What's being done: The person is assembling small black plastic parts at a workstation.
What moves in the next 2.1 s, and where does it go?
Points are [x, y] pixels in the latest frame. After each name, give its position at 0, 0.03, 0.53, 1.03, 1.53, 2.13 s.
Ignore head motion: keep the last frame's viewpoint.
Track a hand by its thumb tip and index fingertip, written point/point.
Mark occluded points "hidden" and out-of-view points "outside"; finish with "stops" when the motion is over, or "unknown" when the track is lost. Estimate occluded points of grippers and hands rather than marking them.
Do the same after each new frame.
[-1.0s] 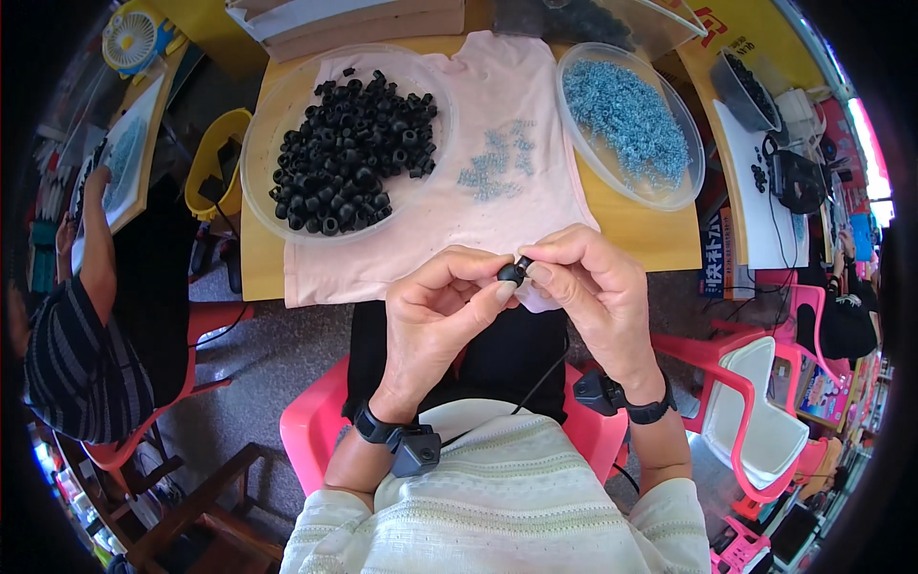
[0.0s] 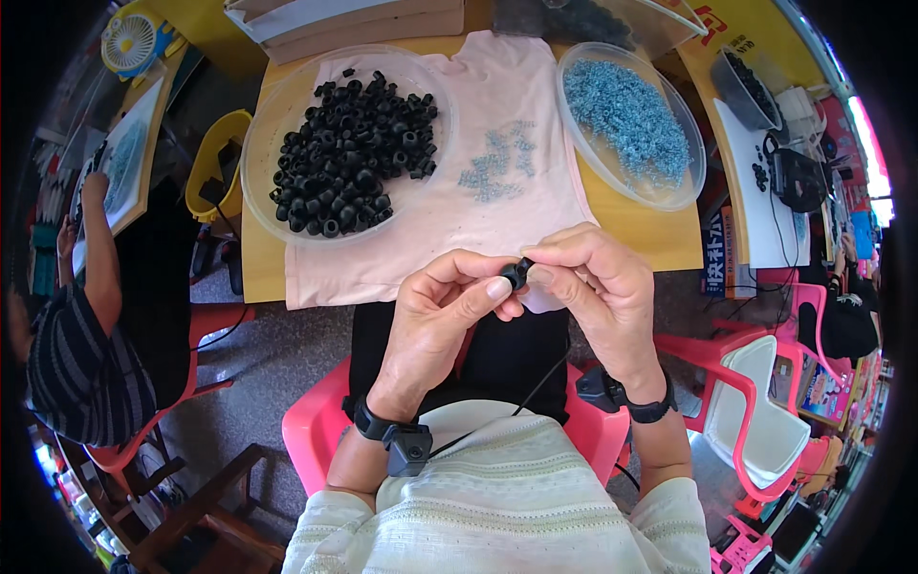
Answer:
small black plastic part: [514, 273] [513, 273] [514, 275] [514, 273] [515, 275] [530, 285]
left hand: [495, 284]/[510, 266] [495, 284]/[510, 266] [496, 276]/[505, 276] [507, 283]/[510, 265] [497, 277]/[506, 270] [514, 288]/[534, 288]
right hand: [540, 272]/[535, 260] [539, 271]/[535, 259] [532, 270]/[530, 260] [535, 272]/[532, 262] [522, 295]/[536, 270] [537, 297]/[554, 282]

